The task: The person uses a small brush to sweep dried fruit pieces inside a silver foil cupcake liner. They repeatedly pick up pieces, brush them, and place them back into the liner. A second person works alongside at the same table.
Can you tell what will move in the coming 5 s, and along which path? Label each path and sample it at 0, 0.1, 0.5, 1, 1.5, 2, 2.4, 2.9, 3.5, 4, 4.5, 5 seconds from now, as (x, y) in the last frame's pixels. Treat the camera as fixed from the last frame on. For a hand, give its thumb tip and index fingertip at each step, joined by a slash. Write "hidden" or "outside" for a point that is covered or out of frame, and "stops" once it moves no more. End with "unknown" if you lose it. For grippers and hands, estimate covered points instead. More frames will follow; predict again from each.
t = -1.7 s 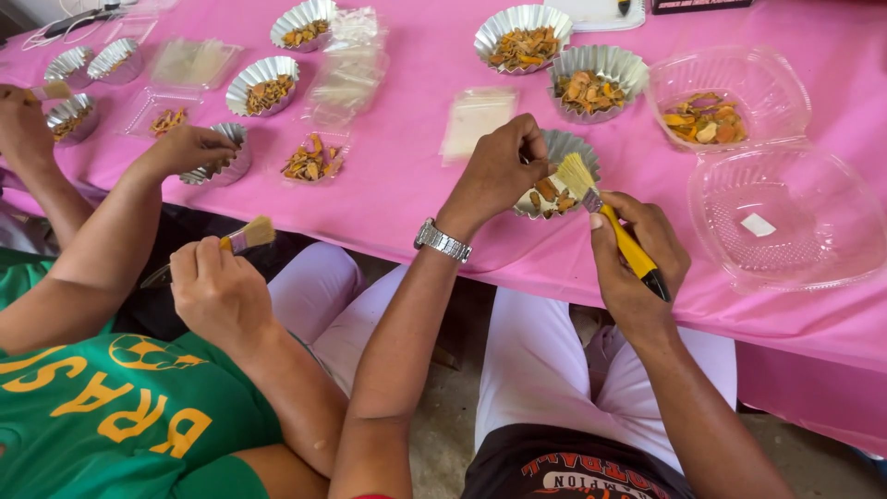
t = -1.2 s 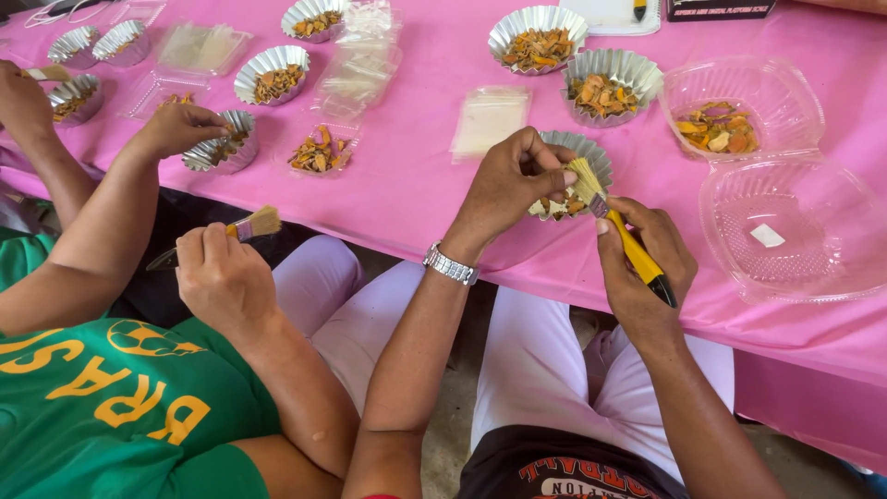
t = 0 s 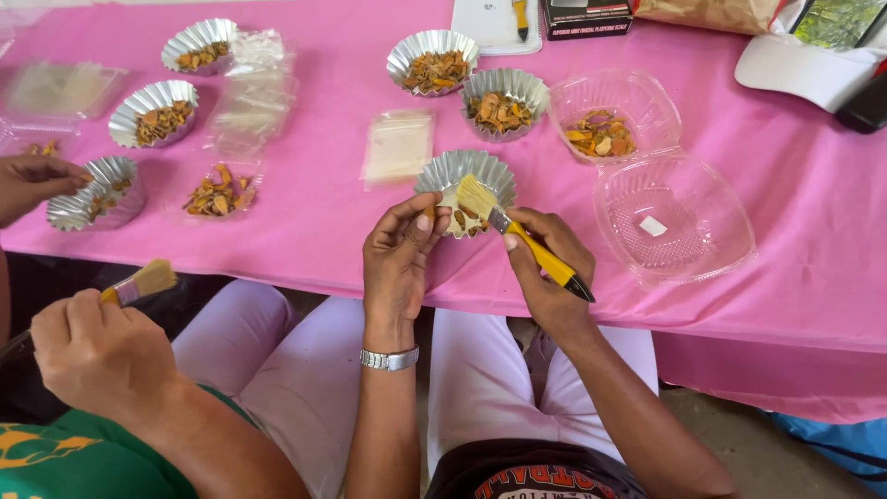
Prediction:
yellow-handled paintbrush: (527, 241) (530, 247) (515, 258) (516, 259) (519, 256) (530, 255) (532, 248) (513, 246) (521, 245) (521, 246) (516, 261) (512, 262)
left hand: (428, 217)/(427, 196) (425, 212)/(427, 194) (438, 203)/(440, 186) (435, 200)/(438, 186) (438, 202)/(441, 188) (438, 217)/(438, 195) (436, 226)/(433, 210) (430, 218)/(429, 201) stops
right hand: (513, 233)/(513, 209) (517, 241)/(517, 217) (495, 257)/(495, 234) (500, 250)/(497, 228) (506, 251)/(503, 228) (517, 250)/(517, 223) (514, 244)/(515, 218) (496, 246)/(494, 219) (507, 237)/(507, 212) (506, 239)/(505, 215) (496, 256)/(495, 237) (491, 254)/(486, 238)

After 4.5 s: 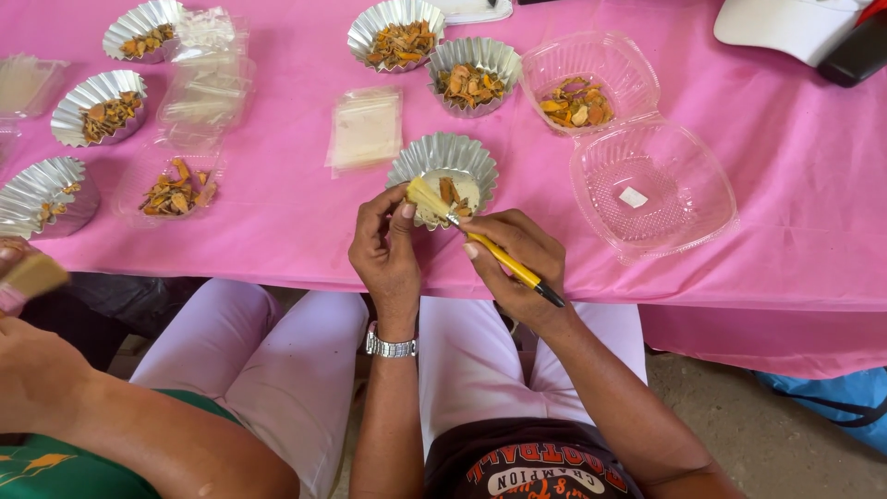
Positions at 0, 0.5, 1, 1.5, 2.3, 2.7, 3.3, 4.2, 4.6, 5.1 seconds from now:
yellow-handled paintbrush: (488, 245) (484, 246) (482, 244) (467, 189) (457, 190) (459, 191) (456, 192) (454, 198) stops
right hand: (467, 241)/(464, 221) (463, 239)/(455, 223) (466, 231)/(457, 216) (449, 195)/(444, 191) (437, 196)/(436, 192) (435, 197)/(438, 192) (436, 197)/(439, 194) (434, 198)/(438, 199) stops

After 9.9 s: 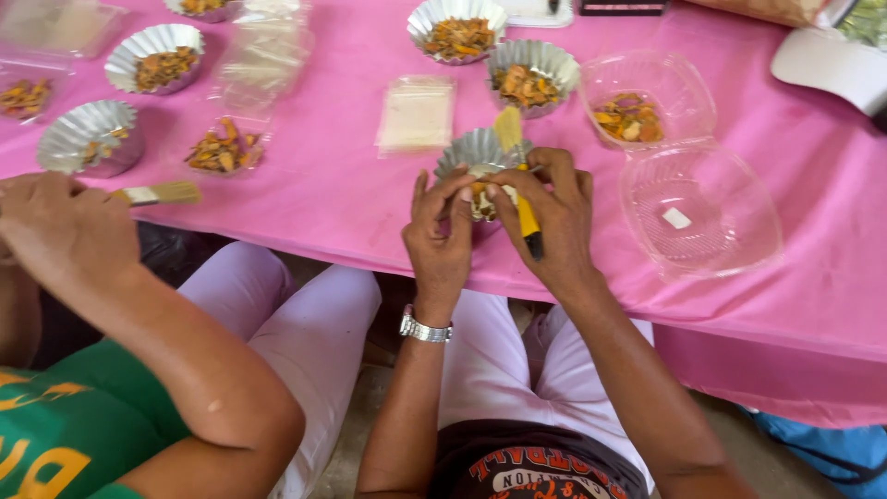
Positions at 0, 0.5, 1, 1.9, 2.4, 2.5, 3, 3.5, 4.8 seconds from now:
yellow-handled paintbrush: (523, 187) (525, 186) (525, 183) (557, 243) (561, 246) (570, 237) (566, 251) (557, 241) (543, 254)
left hand: (467, 190)/(473, 177) (485, 202)/(487, 178) (482, 203)/(486, 177) (478, 191)/(483, 175) (477, 194)/(475, 182) (481, 194)/(478, 185) (472, 193)/(469, 190) (466, 189)/(465, 190) (461, 186)/(462, 191)
right hand: (494, 189)/(496, 180) (503, 186)/(502, 180) (500, 185)/(501, 178) (534, 232)/(539, 209) (539, 232)/(542, 211) (553, 227)/(556, 200) (545, 239)/(545, 219) (539, 231)/(534, 215) (525, 243)/(520, 229)

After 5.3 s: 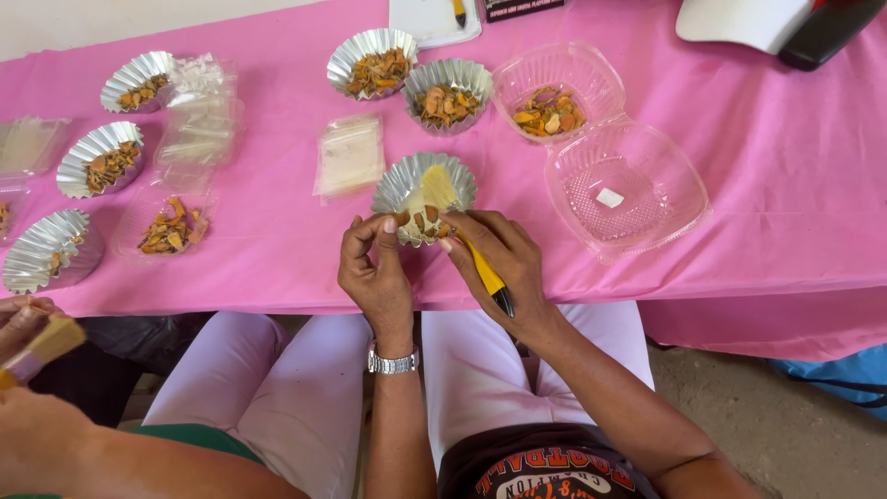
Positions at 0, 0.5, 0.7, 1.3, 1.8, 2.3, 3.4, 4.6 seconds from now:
yellow-handled paintbrush: (470, 245) (439, 214) (444, 213) (439, 216) stops
left hand: (387, 220)/(393, 224) (389, 223)/(395, 222) (388, 226)/(385, 208) (398, 227)/(388, 202) (400, 227)/(396, 205) stops
right hand: (448, 236)/(439, 216) (411, 222)/(413, 215) (420, 216)/(420, 214) (418, 223)/(409, 218) (417, 227)/(412, 215) (418, 226)/(411, 214) (421, 228)/(417, 219) (420, 230)/(416, 221)

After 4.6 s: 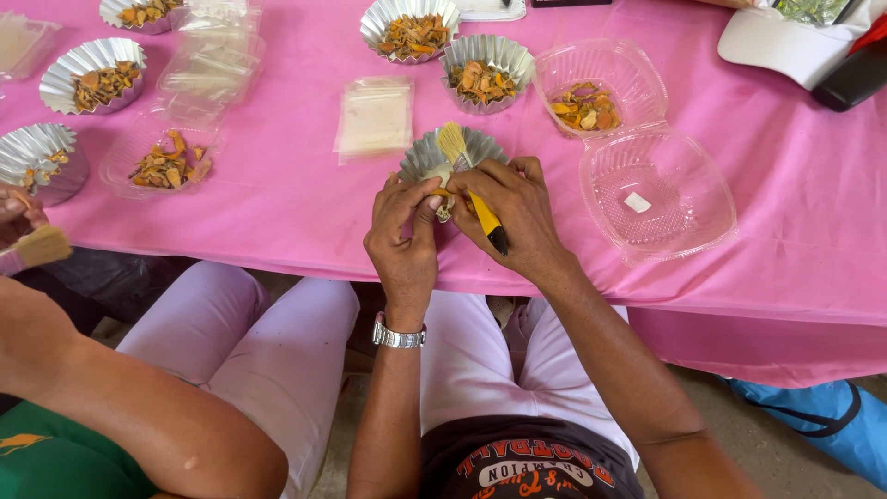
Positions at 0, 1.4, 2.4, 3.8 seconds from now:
yellow-handled paintbrush: (474, 193) (478, 191) (500, 206) (523, 199)
orange dried fruit piece: (439, 193) (434, 187) (408, 188) hidden
left hand: (435, 193)/(437, 177) (429, 193)/(424, 167) (397, 194)/(399, 177) (527, 378)/(523, 359)
right hand: (453, 202)/(452, 192) (454, 197)/(452, 189) (479, 204)/(472, 167) (508, 186)/(514, 161)

